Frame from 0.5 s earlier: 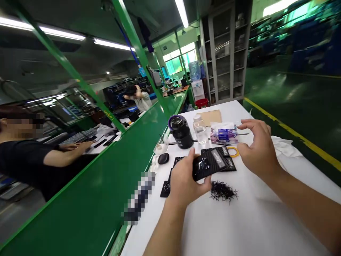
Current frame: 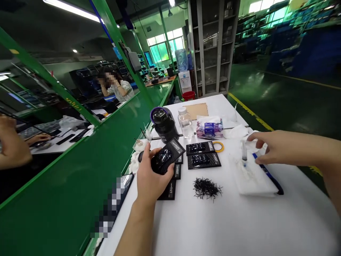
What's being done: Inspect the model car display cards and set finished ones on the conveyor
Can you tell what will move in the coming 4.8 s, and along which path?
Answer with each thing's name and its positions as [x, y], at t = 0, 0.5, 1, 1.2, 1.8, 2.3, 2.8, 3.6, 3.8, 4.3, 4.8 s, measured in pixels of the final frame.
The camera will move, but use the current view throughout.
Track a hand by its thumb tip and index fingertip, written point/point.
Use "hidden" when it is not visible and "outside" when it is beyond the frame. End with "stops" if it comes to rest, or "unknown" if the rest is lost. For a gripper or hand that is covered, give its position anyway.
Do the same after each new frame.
black model car display card: [167, 156] [178, 159] [188, 173] [189, 171] [188, 172] [186, 173] [185, 172] [177, 173] [200, 177] [224, 239] [219, 237]
clear plastic glue syringe: [245, 151] [234, 141] [196, 142] [206, 142] [205, 143] [206, 143] [206, 143] [186, 161] [252, 121] [238, 154] [246, 158]
left hand: [171, 163]/[149, 142] [179, 168]/[159, 144] [191, 181]/[171, 150] [190, 180]/[170, 149] [191, 178]/[174, 150] [191, 178]/[175, 150] [190, 178]/[172, 150] [186, 176]/[166, 147] [198, 191]/[184, 154] outside/[225, 222] [194, 189]/[196, 191]
right hand: [257, 156]/[250, 143] [231, 143]/[236, 149] [201, 119]/[205, 155] [207, 107]/[219, 154] [205, 108]/[213, 155] [207, 109]/[213, 155] [207, 109]/[214, 154] [176, 154]/[197, 163] [240, 108]/[238, 123] [227, 136]/[227, 142] [236, 135]/[238, 144]

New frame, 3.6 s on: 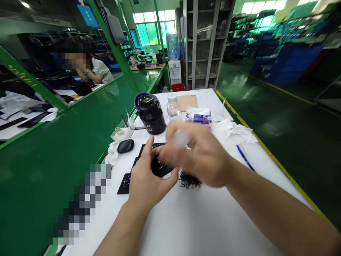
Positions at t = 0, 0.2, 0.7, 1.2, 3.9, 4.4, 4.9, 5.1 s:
black model car display card: [161, 164] [187, 168] [206, 227] [204, 229] stops
clear plastic glue syringe: [180, 141] [246, 107] [221, 144] [227, 146] hidden hidden [228, 144] [228, 144]
left hand: [172, 167]/[150, 134] [184, 181]/[172, 141] [199, 251]/[209, 209] [179, 180]/[180, 182] unknown
right hand: [166, 135]/[189, 149] [237, 92]/[232, 111] [215, 128]/[214, 134] [223, 127]/[224, 136] unknown

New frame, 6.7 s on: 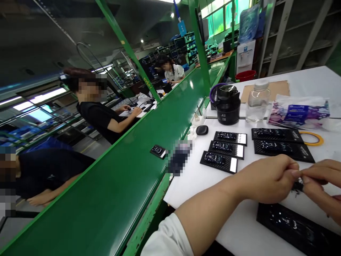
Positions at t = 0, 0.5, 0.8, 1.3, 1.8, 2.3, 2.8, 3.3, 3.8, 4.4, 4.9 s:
black model car display card: [218, 161] [218, 161] [218, 161] [218, 161] [216, 160] [192, 202] [187, 198] [187, 200] [186, 196] stops
tiny black plastic part: [300, 175] [298, 165] [294, 163] [208, 158] [192, 188] [174, 203] [186, 200] [188, 200] hidden hidden hidden
left hand: [295, 176]/[290, 180] [293, 164]/[293, 165] [291, 163]/[293, 167] [204, 158]/[204, 161] [186, 190]/[189, 190] [170, 204]/[172, 206] [182, 202]/[186, 200] [184, 202]/[188, 200] [184, 195]/[181, 183] [183, 194]/[179, 181] [184, 192]/[178, 181]
right hand: [294, 175]/[298, 180] [302, 162]/[295, 169] [294, 161]/[293, 169] [242, 170]/[234, 157] [229, 173]/[228, 161] [209, 217]/[198, 184] [199, 215]/[194, 198] [202, 215]/[190, 201] [201, 218]/[189, 200] [203, 215]/[189, 198] [203, 217]/[192, 203]

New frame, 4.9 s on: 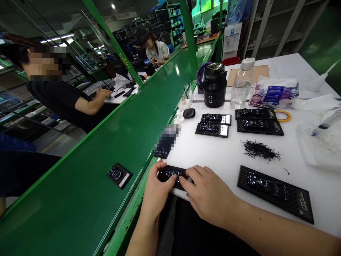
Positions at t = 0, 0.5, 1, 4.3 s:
black model car display card: [174, 176] [173, 178] [172, 178] [272, 116]
clear plastic glue syringe: [326, 123] [326, 123] [326, 123] [310, 112]
left hand: [172, 174]/[166, 164] [173, 174]/[161, 161] [173, 175]/[157, 160] [258, 129]/[253, 99]
right hand: [191, 191]/[180, 182] [192, 193]/[178, 180] [193, 191]/[178, 178] outside/[338, 92]

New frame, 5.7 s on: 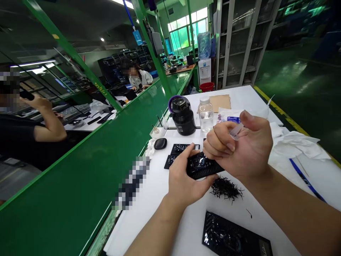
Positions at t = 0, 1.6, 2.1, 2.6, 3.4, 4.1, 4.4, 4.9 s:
black model car display card: [204, 165] [200, 164] [204, 161] [157, 200] [170, 203] stops
clear plastic glue syringe: [235, 131] hidden hidden hidden hidden [273, 155] stops
tiny black plastic part: hidden hidden hidden hidden hidden [224, 183] [225, 189] [225, 217]
left hand: [217, 175]/[194, 144] [218, 177]/[195, 146] [212, 180]/[192, 147] [157, 213]/[158, 180] [208, 172]/[208, 175] [219, 183]/[221, 187] [219, 193]/[224, 197] [224, 221]/[226, 232]

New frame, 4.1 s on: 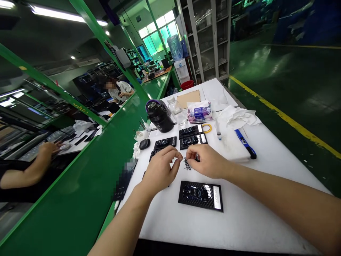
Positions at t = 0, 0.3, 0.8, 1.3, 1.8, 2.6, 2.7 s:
tiny black plastic part: [184, 158] [184, 161] [182, 178] [181, 191] [152, 195] [146, 175] [147, 174]
left hand: [180, 159]/[183, 162] [180, 165]/[183, 166] [181, 180]/[183, 186] [177, 191]/[180, 200] [148, 192]/[152, 199] [145, 180]/[144, 176] [145, 180]/[145, 177]
right hand: [191, 161]/[189, 163] [188, 163]/[189, 166] [186, 181]/[189, 187] [183, 192]/[189, 199] [153, 195]/[157, 198] [150, 176]/[150, 177] [151, 177]/[151, 178]

